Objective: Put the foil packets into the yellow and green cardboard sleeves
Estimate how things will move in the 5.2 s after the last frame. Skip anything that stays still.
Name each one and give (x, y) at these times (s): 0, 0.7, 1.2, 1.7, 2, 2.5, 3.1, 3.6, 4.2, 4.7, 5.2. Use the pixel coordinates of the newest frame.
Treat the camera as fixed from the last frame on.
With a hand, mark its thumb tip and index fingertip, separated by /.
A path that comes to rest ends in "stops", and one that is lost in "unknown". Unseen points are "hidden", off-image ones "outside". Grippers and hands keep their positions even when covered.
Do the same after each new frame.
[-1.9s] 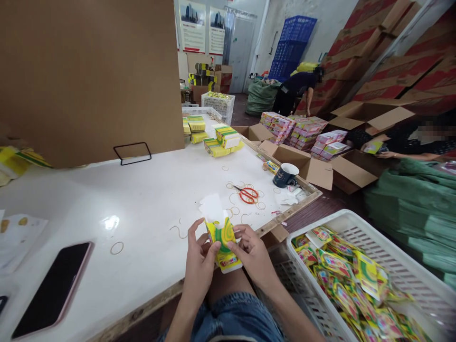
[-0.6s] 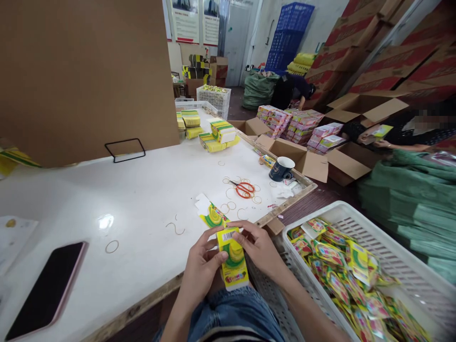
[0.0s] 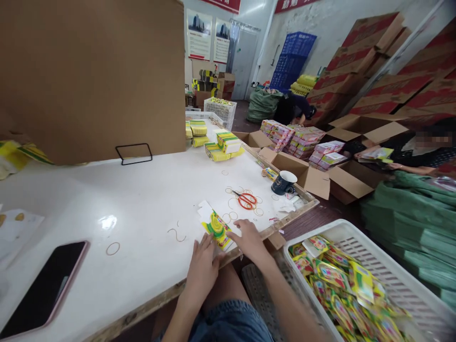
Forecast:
yellow and green cardboard sleeve: (217, 228) (212, 248) (216, 242) (230, 270) (231, 269) (230, 264) hidden hidden hidden hidden hidden
stack of flat yellow and green sleeves: (229, 142) (229, 142) (229, 142) (229, 142) (229, 142) (229, 142) (229, 142) (223, 137) (219, 170) (210, 210) (212, 213)
red-handled scissors: (244, 199) (244, 199) (244, 199) (244, 199) (244, 199) (244, 199) (244, 199) (244, 199) (244, 199) (242, 198) (250, 191)
left hand: (221, 253)/(222, 238) (207, 245)/(214, 230) (211, 240)/(203, 228) (226, 261)/(216, 236) (226, 260)/(218, 234) (226, 257)/(220, 234) (226, 230)/(229, 218) unknown
right hand: (233, 230)/(236, 227) (221, 240)/(222, 239) (219, 244)/(224, 250) (230, 241)/(229, 245) (236, 237)/(230, 228) (229, 251)/(227, 235) (314, 220)/(314, 211) (230, 141)/(233, 138) (225, 165)/(220, 171) (239, 195)/(240, 193) (249, 194)/(250, 193)

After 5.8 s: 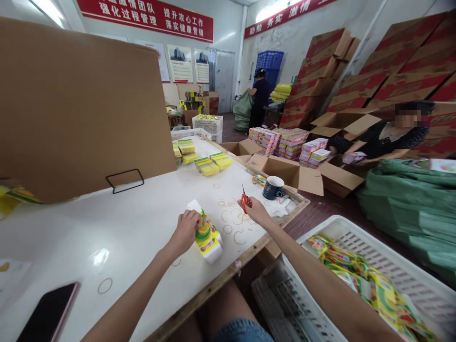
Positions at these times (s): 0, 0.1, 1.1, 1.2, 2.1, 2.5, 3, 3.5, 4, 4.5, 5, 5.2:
red-handled scissors: (245, 199) (247, 201) (223, 236) (236, 208) (244, 216) stops
left hand: (196, 224)/(202, 229) (199, 223)/(203, 228) (203, 214)/(201, 213) (202, 213)/(203, 212) (192, 214)/(190, 207) (188, 218)/(187, 205) (214, 259)/(211, 220) (210, 249)/(210, 219) (204, 237)/(204, 216) (195, 223)/(200, 216) (211, 254)/(211, 227) (214, 266)/(211, 228)
right hand: (239, 200)/(243, 207) (242, 198)/(244, 206) (222, 212)/(216, 238) (226, 202)/(226, 217) (212, 235)/(206, 236) (225, 235)/(220, 230) (224, 242)/(221, 233) (227, 238)/(221, 230) (220, 247)/(221, 232) (219, 253)/(220, 237) (228, 242)/(226, 242) (220, 243)/(220, 237)

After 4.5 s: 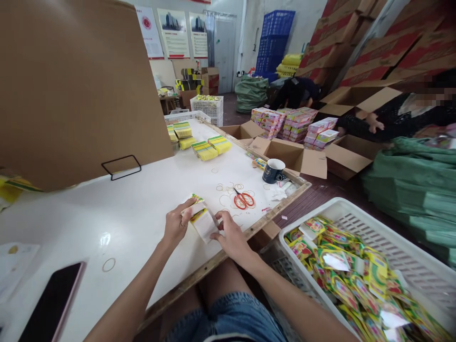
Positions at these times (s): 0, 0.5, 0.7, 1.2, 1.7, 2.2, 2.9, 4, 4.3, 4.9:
yellow and green cardboard sleeve: hidden hidden hidden hidden hidden hidden hidden (200, 250) (202, 242) (229, 285)
left hand: (189, 207)/(196, 200) (206, 236)/(206, 211) (209, 247)/(206, 212) (199, 221)/(206, 211) (182, 203)/(186, 223) (190, 209)/(189, 227) (209, 239)/(209, 215) (194, 254)/(213, 238) (205, 240)/(211, 236) (224, 275)/(221, 252)
right hand: (215, 235)/(215, 220) (223, 225)/(221, 225) (215, 226)/(214, 221) (206, 240)/(213, 215) (203, 241)/(214, 217) (219, 223)/(215, 218) (233, 235)/(232, 242) (217, 248)/(220, 244) (216, 250)/(220, 257) (234, 258)/(232, 264)

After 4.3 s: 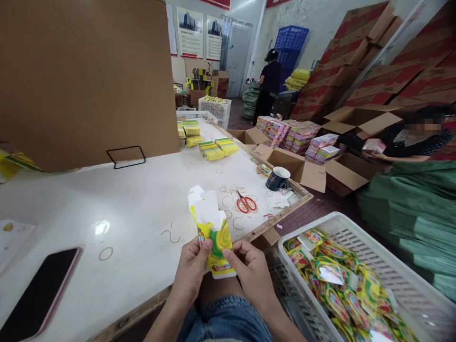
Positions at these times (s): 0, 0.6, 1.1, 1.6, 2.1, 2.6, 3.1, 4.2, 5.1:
yellow and green cardboard sleeve: (216, 239) (242, 285) (238, 272) (246, 274) (366, 305) stops
yellow and green cardboard sleeve: hidden hidden hidden hidden (223, 218) (225, 250) (219, 250) (230, 276) (229, 271)
left hand: (214, 238)/(219, 235) (232, 275)/(228, 252) (231, 265)/(231, 239) (242, 266)/(241, 240) (231, 255)/(228, 225) (217, 249)/(227, 227) (215, 251)/(223, 233) (227, 269)/(223, 239) (229, 266)/(223, 232)
right hand: (225, 250)/(227, 257) (243, 259)/(240, 265) (241, 258)/(235, 241) (246, 248)/(240, 243) (235, 223)/(236, 218) (229, 235)/(229, 232) (225, 253)/(223, 239) (241, 242)/(229, 237) (236, 254)/(232, 241)

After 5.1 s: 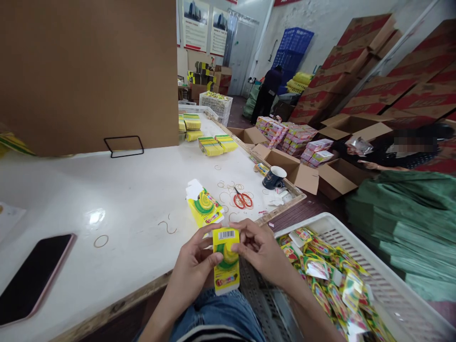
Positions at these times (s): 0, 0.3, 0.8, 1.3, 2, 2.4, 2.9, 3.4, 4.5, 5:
yellow and green cardboard sleeve: (226, 258) (241, 256) hidden hidden hidden hidden hidden hidden hidden hidden
yellow and green cardboard sleeve: hidden hidden (212, 212) (214, 234) (211, 252) (204, 253) (212, 240) (223, 270) (231, 261) (350, 291)
left hand: (227, 253)/(221, 223) (237, 249)/(233, 224) (221, 238)/(216, 212) (202, 232)/(213, 217) (202, 236)/(216, 231) (208, 239)/(214, 224) (210, 237)/(200, 218) (219, 268)/(213, 249) (230, 256)/(226, 229) (217, 234)/(220, 213)
right hand: (233, 244)/(230, 231) (253, 235)/(252, 232) (219, 208)/(222, 207) (219, 231)/(220, 225) (221, 243)/(210, 222) (220, 247)/(209, 239) (216, 235)/(213, 235) (227, 241)/(225, 247) (231, 233)/(228, 231) (244, 218)/(244, 211)

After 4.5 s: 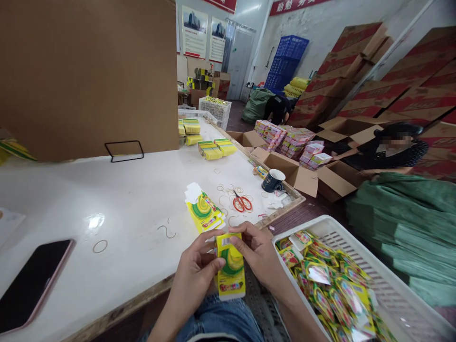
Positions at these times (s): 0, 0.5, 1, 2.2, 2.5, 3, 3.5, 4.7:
yellow and green cardboard sleeve: (231, 265) (350, 295) hidden hidden hidden hidden hidden hidden
yellow and green cardboard sleeve: hidden (214, 214) (209, 213) (211, 234) (221, 267) (221, 251) (222, 259) hidden
left hand: (230, 260)/(225, 233) (217, 238)/(220, 217) (212, 234)/(212, 216) (206, 238)/(188, 210) (217, 266)/(210, 239) (218, 250)/(213, 222) (219, 258)/(212, 224) (212, 237)/(212, 219)
right hand: (231, 237)/(228, 235) (243, 221)/(244, 215) (221, 212)/(222, 213) (217, 236)/(223, 209) (226, 235)/(225, 238) (233, 228)/(223, 225) (224, 239)/(222, 225) (221, 217)/(223, 213)

